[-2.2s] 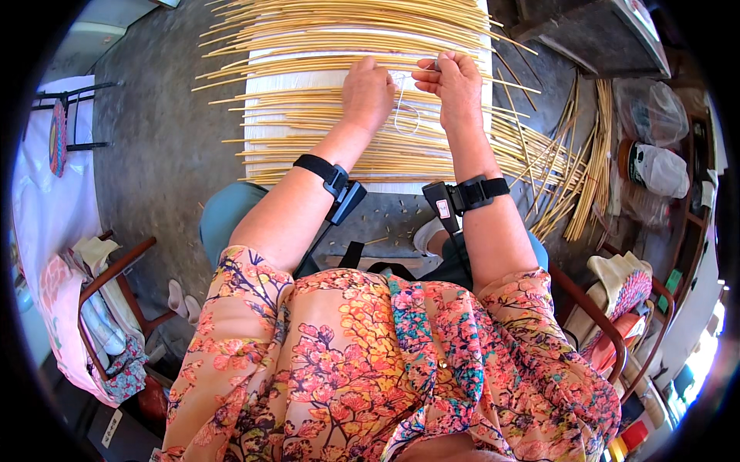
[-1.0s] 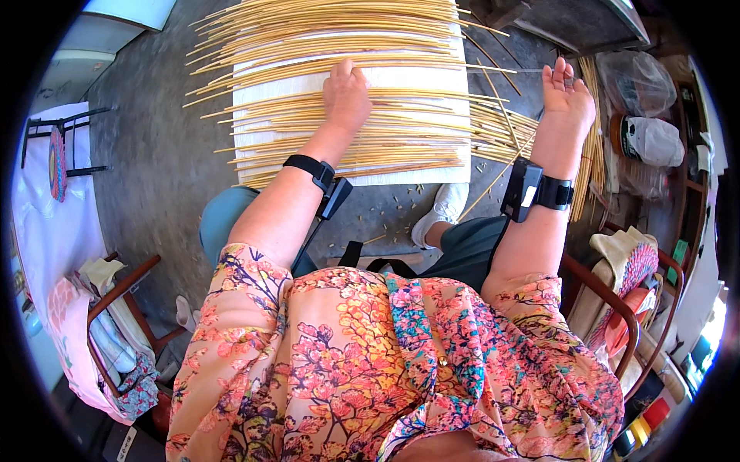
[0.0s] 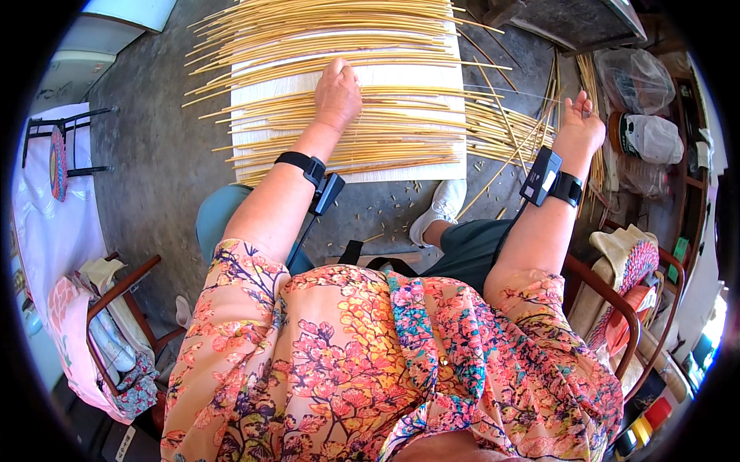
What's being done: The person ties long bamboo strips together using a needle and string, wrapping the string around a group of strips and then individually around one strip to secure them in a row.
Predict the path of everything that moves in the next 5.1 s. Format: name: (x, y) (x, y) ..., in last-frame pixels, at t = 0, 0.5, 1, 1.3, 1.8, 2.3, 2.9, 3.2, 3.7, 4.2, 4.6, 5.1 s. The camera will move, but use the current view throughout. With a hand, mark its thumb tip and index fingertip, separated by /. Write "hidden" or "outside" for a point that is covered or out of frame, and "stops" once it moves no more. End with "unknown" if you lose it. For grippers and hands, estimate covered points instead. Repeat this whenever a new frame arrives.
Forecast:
metal needle: (584, 110) (590, 105) (589, 93) (587, 89) (623, 85) (686, 116) hidden hidden hidden (694, 100) (681, 102) hidden
white string: (491, 89) (493, 84) (492, 83) (491, 83) (499, 71) (515, 63) (513, 65) (500, 87) (495, 90) (518, 119) (487, 89) (493, 89)
left hand: (356, 80)/(353, 80) (355, 80)/(352, 79) (352, 80)/(352, 80) (350, 84)/(366, 74) (357, 92)/(364, 87) (353, 92)/(363, 87) (354, 91)/(364, 87) (345, 82)/(352, 71) (350, 95)/(352, 97) (337, 78)/(339, 65) (326, 78)/(331, 67) (327, 67)/(326, 55)
right hand: (592, 116)/(588, 104) (598, 111)/(594, 102) (598, 97)/(591, 90) (595, 93)/(589, 86) (624, 91)/(616, 80) (677, 115)/(669, 106) unknown

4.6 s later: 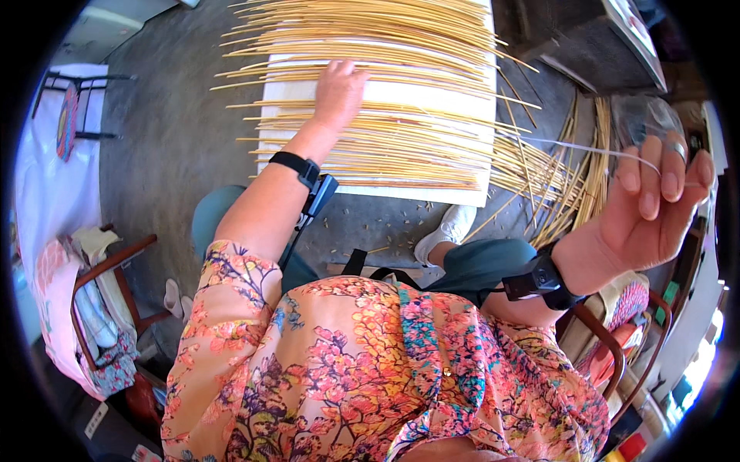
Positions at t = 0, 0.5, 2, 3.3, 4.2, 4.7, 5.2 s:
metal needle: (696, 185) hidden (579, 70) (572, 73) (508, 55) (469, 63) (444, 83)
white string: (543, 141) (544, 140) (452, 126) (452, 131) (441, 127) (433, 127) (430, 127)
small bunch of bamboo strips: hidden (363, 70) (370, 63) (366, 61) (387, 84) (383, 73) (379, 89)
left hand: (365, 86)/(372, 77) (370, 76)/(371, 64) (376, 58)/(378, 60) (374, 60)/(375, 57) (399, 81)/(399, 82) (410, 64)/(408, 69) (420, 84)/(417, 79)
right hand: (702, 202)/(703, 181) (693, 176)/(696, 147) (577, 78)/(571, 74) (571, 82)/(563, 78) (498, 69)/(506, 69) (476, 62)/(472, 64) (458, 74)/(458, 70)

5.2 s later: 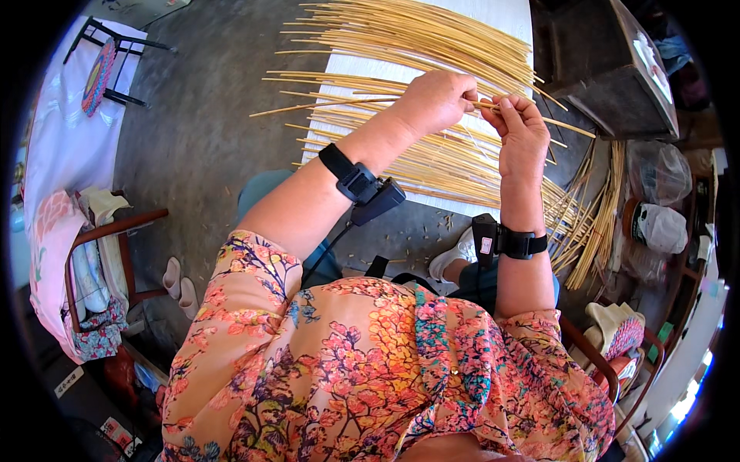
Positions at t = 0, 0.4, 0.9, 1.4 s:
metal needle: (491, 106) (506, 109) (521, 108) (509, 123)
small bunch of bamboo strips: (434, 102) (443, 96) (441, 92) (441, 88)
left hand: (471, 104)/(467, 99) (455, 98)/(452, 98) (446, 92)/(443, 93) (446, 88)/(444, 94)
right hand: (505, 100)/(504, 97) (518, 101)/(517, 100) (533, 102)/(529, 101) (522, 111)/(515, 115)

